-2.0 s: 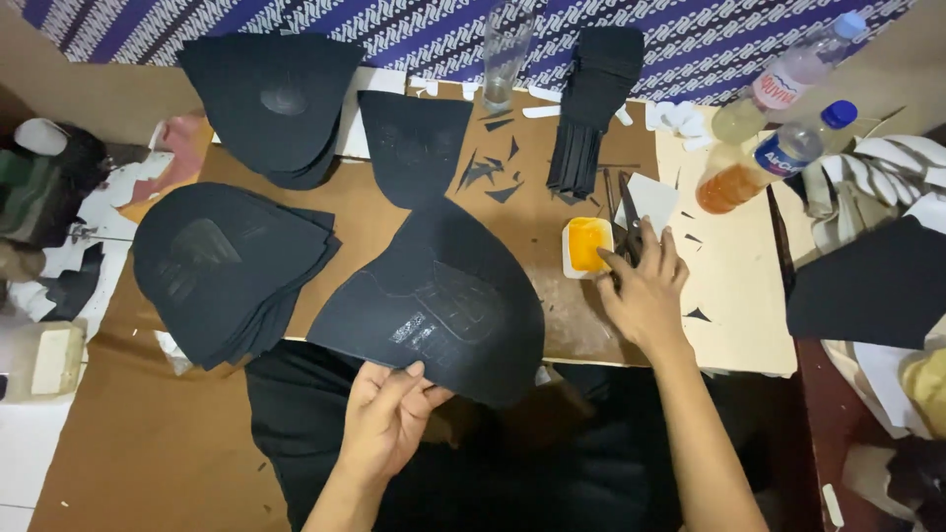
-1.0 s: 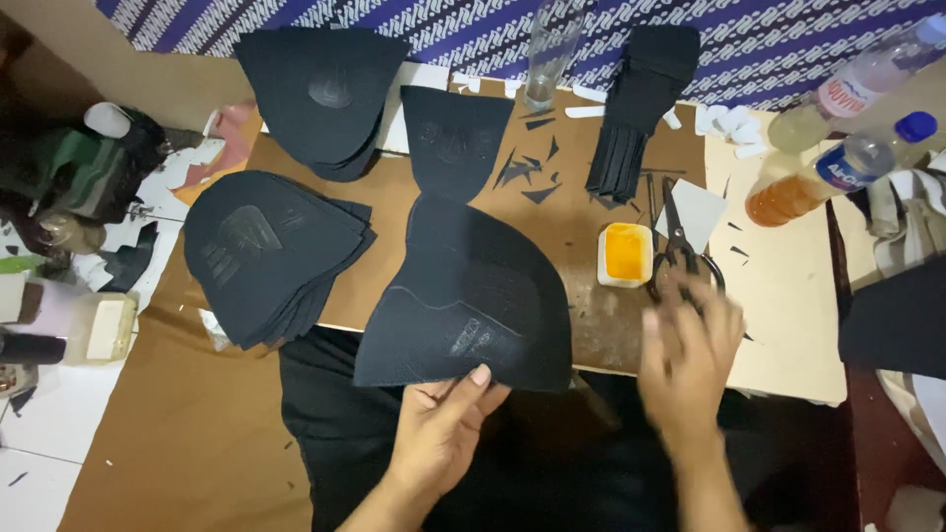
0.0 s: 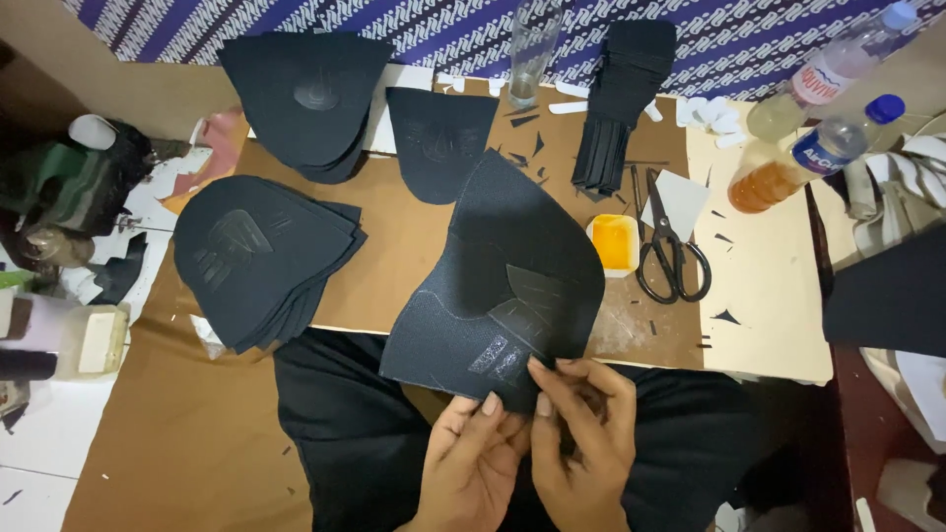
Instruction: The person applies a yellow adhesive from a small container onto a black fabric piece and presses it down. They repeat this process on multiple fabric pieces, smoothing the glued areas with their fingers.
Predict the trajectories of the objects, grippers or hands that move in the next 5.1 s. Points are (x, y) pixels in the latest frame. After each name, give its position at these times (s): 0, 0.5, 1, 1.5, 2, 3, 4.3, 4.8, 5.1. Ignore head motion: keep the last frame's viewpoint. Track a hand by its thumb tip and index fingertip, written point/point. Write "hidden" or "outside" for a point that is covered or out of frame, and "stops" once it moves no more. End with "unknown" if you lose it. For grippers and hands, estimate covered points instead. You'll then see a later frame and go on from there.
black fabric shoe upper piece: (503, 288) (501, 292) (500, 295) (506, 297) (507, 297) (451, 289) (469, 290) (498, 300) (478, 305)
left hand: (495, 399)/(509, 361) (492, 399)/(507, 374) (495, 398)/(509, 371) (499, 402)/(504, 395) (499, 406)/(500, 403) (422, 353)/(425, 372) (427, 356)/(432, 347) (495, 378)/(493, 338) (504, 385)/(507, 404)
right hand: (546, 394)/(539, 363) (535, 411)/(521, 376) (540, 409)/(531, 372) (547, 413)/(540, 379) (545, 412)/(538, 382) (636, 283)/(636, 259) (619, 335)/(683, 266) (603, 336)/(729, 284) (549, 392)/(541, 366)

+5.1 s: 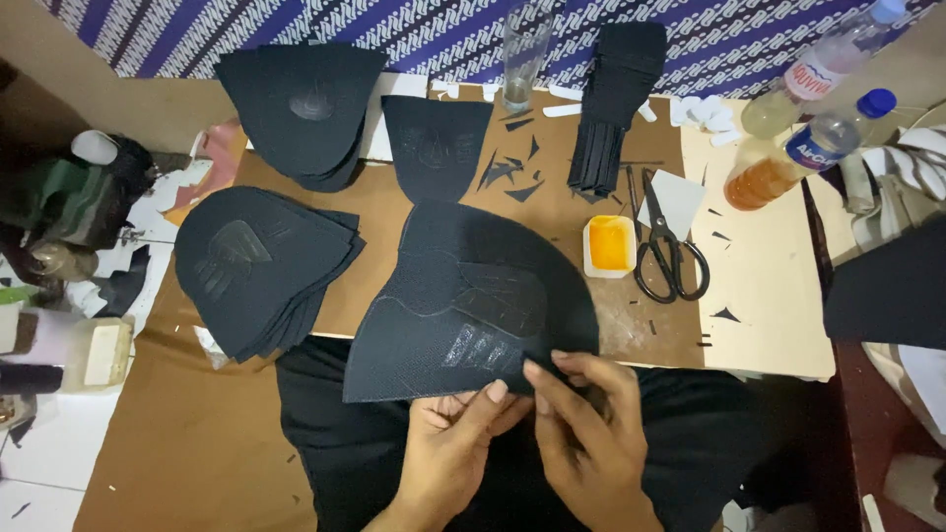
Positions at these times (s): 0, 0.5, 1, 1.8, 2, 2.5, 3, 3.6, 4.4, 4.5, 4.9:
black fabric shoe upper piece: (473, 306) (476, 304) (483, 307) (473, 315) (474, 316) (478, 319) (475, 322) (472, 322) (509, 331) (521, 368) (496, 377)
left hand: (501, 386)/(505, 404) (504, 398)/(516, 384) (504, 398)/(513, 418) (509, 402)/(499, 439) (508, 401)/(505, 432) (509, 405)/(516, 430) (511, 401)/(532, 393) (509, 405)/(525, 408) (470, 394)/(471, 401) (454, 401)/(466, 383) (393, 345)/(425, 334)
right hand: (545, 391)/(537, 366) (544, 395)/(531, 364) (534, 404)/(519, 372) (521, 420)/(522, 368) (518, 429)/(514, 378) (524, 430)/(521, 379) (536, 434)/(529, 380) (523, 437)/(517, 383) (735, 412)/(864, 350) (691, 379)/(780, 294) (598, 362)/(710, 278)

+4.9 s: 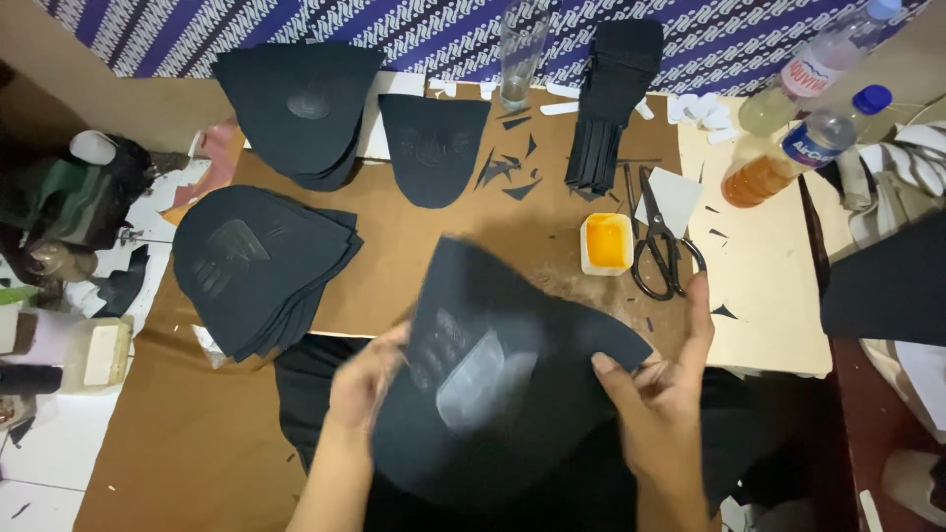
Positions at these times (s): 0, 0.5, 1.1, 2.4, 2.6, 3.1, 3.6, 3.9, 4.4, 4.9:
black fabric shoe upper piece: (492, 377) (470, 291) (460, 268) stops
left hand: (389, 344)/(422, 333) (423, 325)/(420, 299) (559, 281)/(527, 226) (606, 281)/(589, 213) (608, 281)/(592, 212) (610, 280)/(594, 215) (582, 262)/(572, 222) (414, 282)/(425, 278) (458, 300)/(471, 287) (459, 299)/(470, 285)
right hand: (592, 360)/(703, 277) (543, 306)/(623, 271) (650, 263)/(650, 237) (621, 260)/(608, 250) (640, 258)/(626, 234) (634, 293)/(635, 280) (697, 280)/(773, 254) (648, 305)/(668, 299) (503, 305)/(489, 299) (503, 302)/(488, 293)

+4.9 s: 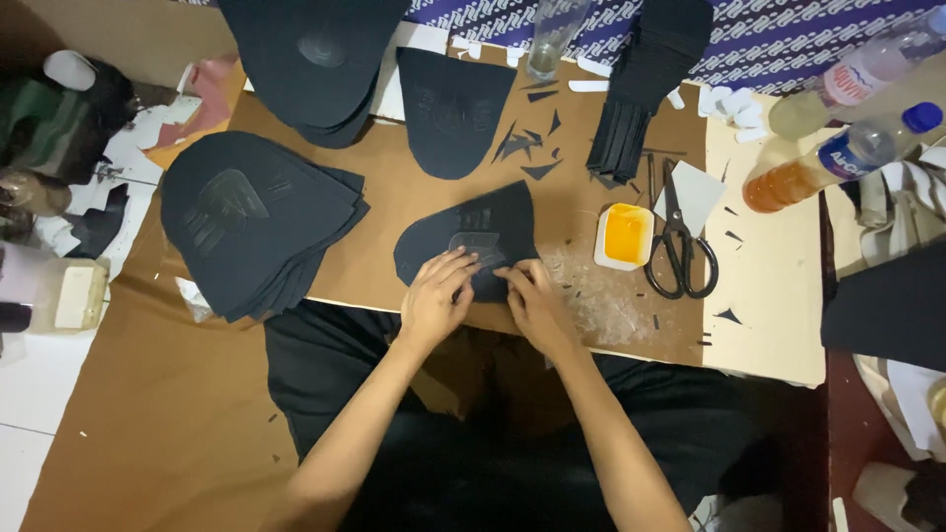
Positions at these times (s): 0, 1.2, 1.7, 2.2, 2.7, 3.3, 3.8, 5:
right hand: (514, 288)/(499, 277) (514, 293)/(498, 279) (515, 298)/(500, 287) (515, 304)/(508, 298) (629, 272)/(638, 246) (630, 259)/(628, 242) (634, 292)/(640, 279) (509, 293)/(488, 275)

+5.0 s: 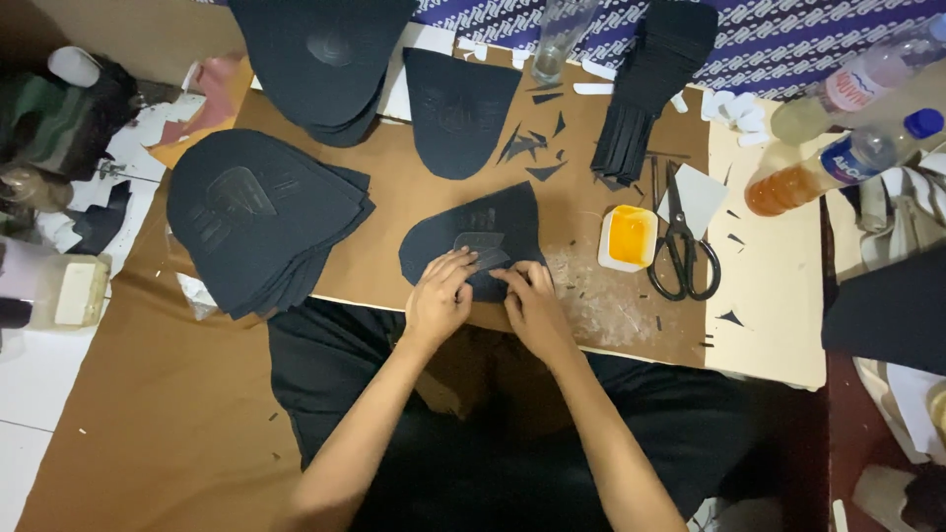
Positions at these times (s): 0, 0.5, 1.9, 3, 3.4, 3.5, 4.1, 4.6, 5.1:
right hand: (514, 293)/(493, 275) (511, 293)/(491, 276) (514, 302)/(497, 291) (504, 304)/(489, 281) (507, 310)/(492, 289) (509, 311)/(492, 291) (502, 306)/(487, 283) stops

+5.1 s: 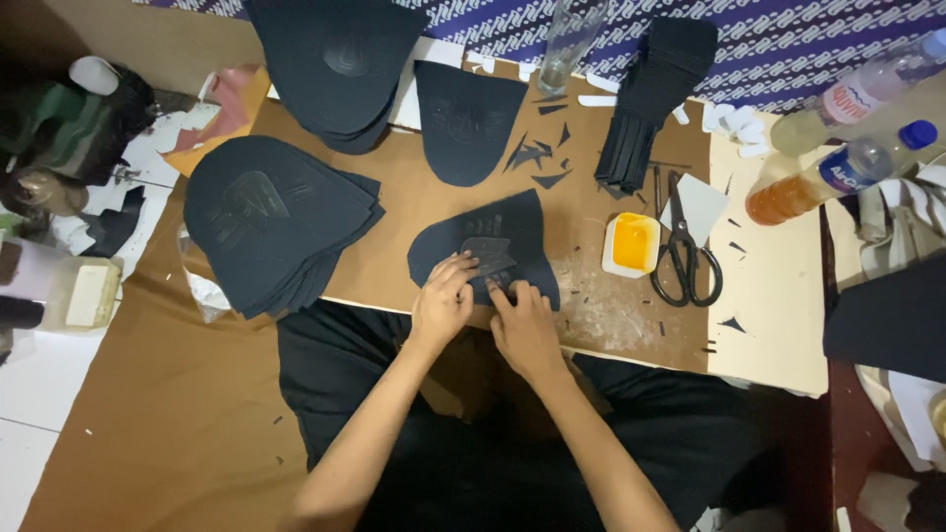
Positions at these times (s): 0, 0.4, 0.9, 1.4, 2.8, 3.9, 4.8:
left hand: (462, 279)/(480, 272) (462, 279)/(480, 272) (462, 279)/(480, 272) (461, 279)/(480, 273) (453, 272)/(473, 258) (632, 287)/(622, 215) (625, 280)/(613, 204)
right hand: (502, 312)/(492, 289) (502, 314)/(490, 286) (501, 318)/(491, 293) (518, 310)/(512, 294) (628, 310)/(635, 286) (663, 294)/(652, 275) (647, 275)/(645, 268)

